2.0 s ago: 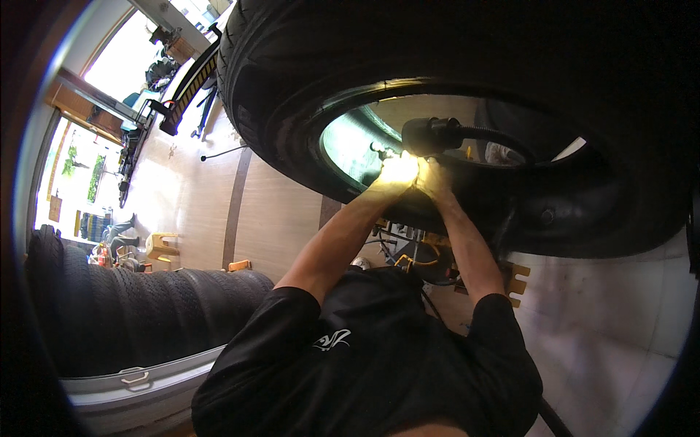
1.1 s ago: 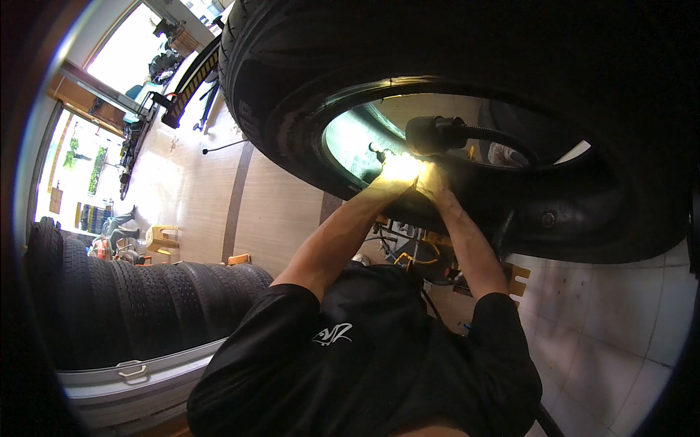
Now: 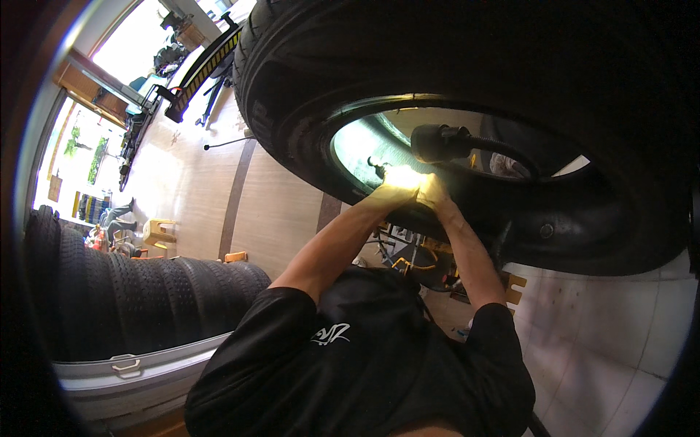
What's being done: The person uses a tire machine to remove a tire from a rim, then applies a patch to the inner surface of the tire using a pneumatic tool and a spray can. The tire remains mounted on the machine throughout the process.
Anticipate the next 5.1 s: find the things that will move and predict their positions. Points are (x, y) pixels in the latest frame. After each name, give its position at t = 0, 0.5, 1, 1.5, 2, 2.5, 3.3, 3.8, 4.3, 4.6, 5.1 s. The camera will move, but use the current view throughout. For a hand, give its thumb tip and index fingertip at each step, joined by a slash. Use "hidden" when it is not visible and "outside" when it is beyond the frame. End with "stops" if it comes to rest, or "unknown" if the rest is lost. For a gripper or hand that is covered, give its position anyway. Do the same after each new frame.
pneumatic buffing tool: (383, 170) (388, 162) (384, 160) (381, 163) (383, 160) (381, 165) (379, 173) (380, 176) (391, 158) (382, 172) (389, 160)
right hand: (406, 187)/(411, 180) (422, 177)/(425, 170) (407, 176)/(409, 168) (407, 182)/(411, 176) (411, 179)/(412, 176) (409, 184)/(413, 181) (408, 189)/(412, 184) (417, 190)/(417, 184) (417, 176)/(419, 170) (413, 187)/(416, 183) (420, 179)/(420, 171)

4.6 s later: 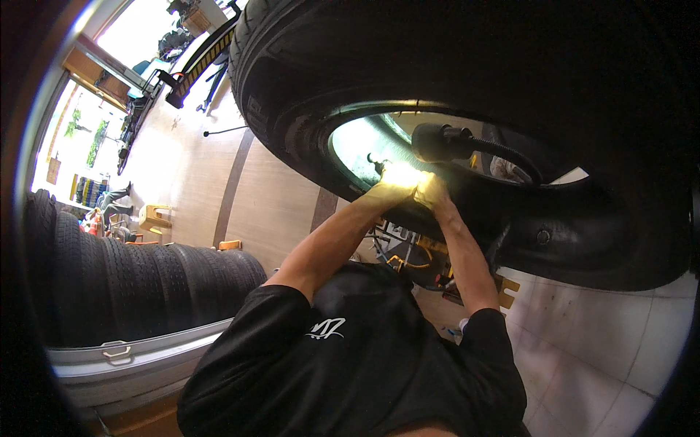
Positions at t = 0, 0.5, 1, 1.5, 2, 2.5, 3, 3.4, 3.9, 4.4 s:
pneumatic buffing tool: (382, 167) (390, 155) (390, 154) (386, 165) (387, 163) (384, 170) (386, 168) (381, 175) (402, 156) (398, 159)
left hand: (412, 185)/(410, 182) (418, 179)/(414, 174) (417, 178)/(414, 175) (415, 186)/(412, 182) (415, 187)/(411, 184) (417, 188)/(413, 184) (422, 190)/(417, 188) (417, 190)/(415, 187) (427, 175)/(423, 170) (419, 179)/(416, 177)
right hand: (413, 184)/(415, 180) (419, 176)/(421, 168) (419, 176)/(420, 170) (415, 187)/(418, 182) (414, 185)/(416, 180) (414, 189)/(416, 185) (419, 189)/(421, 184) (411, 191)/(414, 186) (433, 177)/(435, 169) (425, 180)/(426, 172)

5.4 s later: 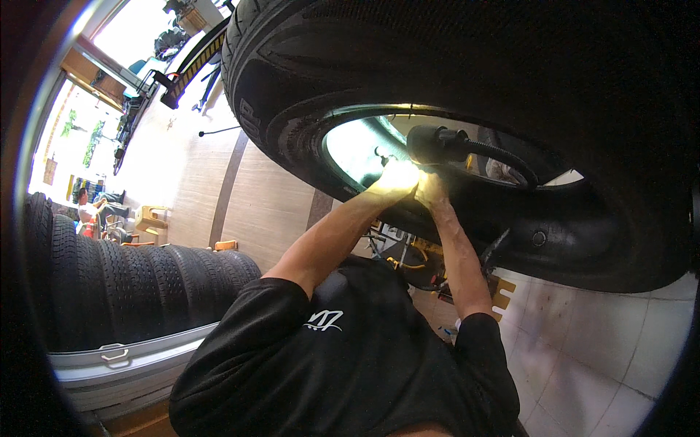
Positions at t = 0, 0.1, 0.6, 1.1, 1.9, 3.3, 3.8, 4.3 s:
left hand: (411, 185)/(407, 181) (411, 186)/(406, 182) (411, 191)/(406, 189) (411, 191)/(408, 188) (420, 179)/(415, 177) (411, 187)/(407, 184) (413, 186)/(409, 182) (419, 173)/(416, 171)

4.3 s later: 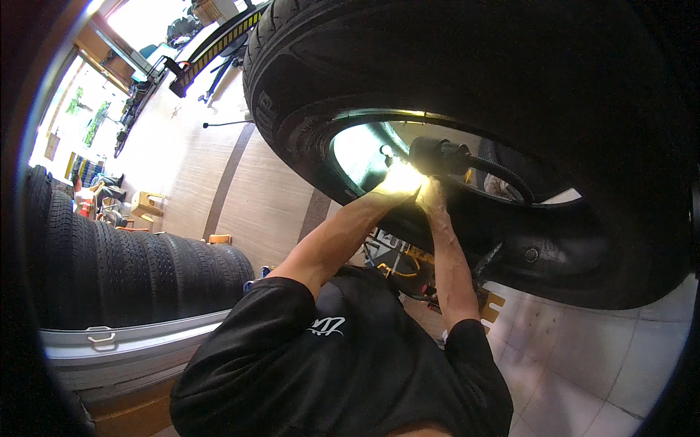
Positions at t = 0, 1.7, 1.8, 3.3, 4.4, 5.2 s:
pneumatic buffing tool: (392, 162) (381, 168) (382, 168) (384, 158) (380, 163) (377, 160)
left hand: (417, 182)/(414, 180) (411, 188)/(407, 184) (409, 189)/(404, 184) (412, 181)/(409, 178) (406, 183)/(402, 179) (401, 180)/(396, 179)
right hand: (416, 185)/(416, 177) (410, 187)/(411, 179) (408, 187)/(409, 179) (411, 178)/(412, 175) (402, 184)/(405, 179) (402, 179)/(404, 175)

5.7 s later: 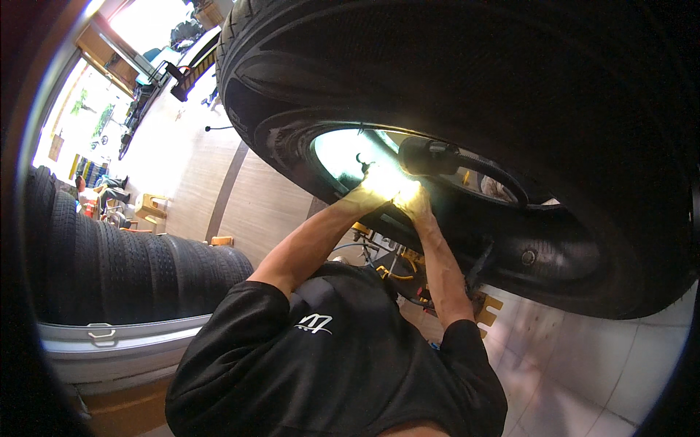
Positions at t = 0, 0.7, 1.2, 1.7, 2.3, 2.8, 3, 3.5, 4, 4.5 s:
pneumatic buffing tool: (367, 168) (370, 168) (368, 169) (364, 175) (394, 162) (379, 162) (370, 168) (383, 158) (366, 178) (377, 165)
left hand: (394, 187)/(389, 188) (399, 188)/(395, 187) (395, 192)/(393, 191) (398, 191)/(397, 186) (416, 182)/(415, 178) (407, 185)/(403, 183) (402, 190)/(399, 187) (410, 183)/(402, 182) (395, 194)/(391, 190) (397, 189)/(396, 185)
right hand: (394, 186)/(397, 177) (401, 188)/(402, 189) (393, 192)/(397, 187) (392, 194)/(394, 185) (418, 182)/(421, 172) (406, 182)/(407, 174) (396, 192)/(401, 187) (408, 182)/(411, 176) (398, 193)/(398, 188) (401, 188)/(405, 183)

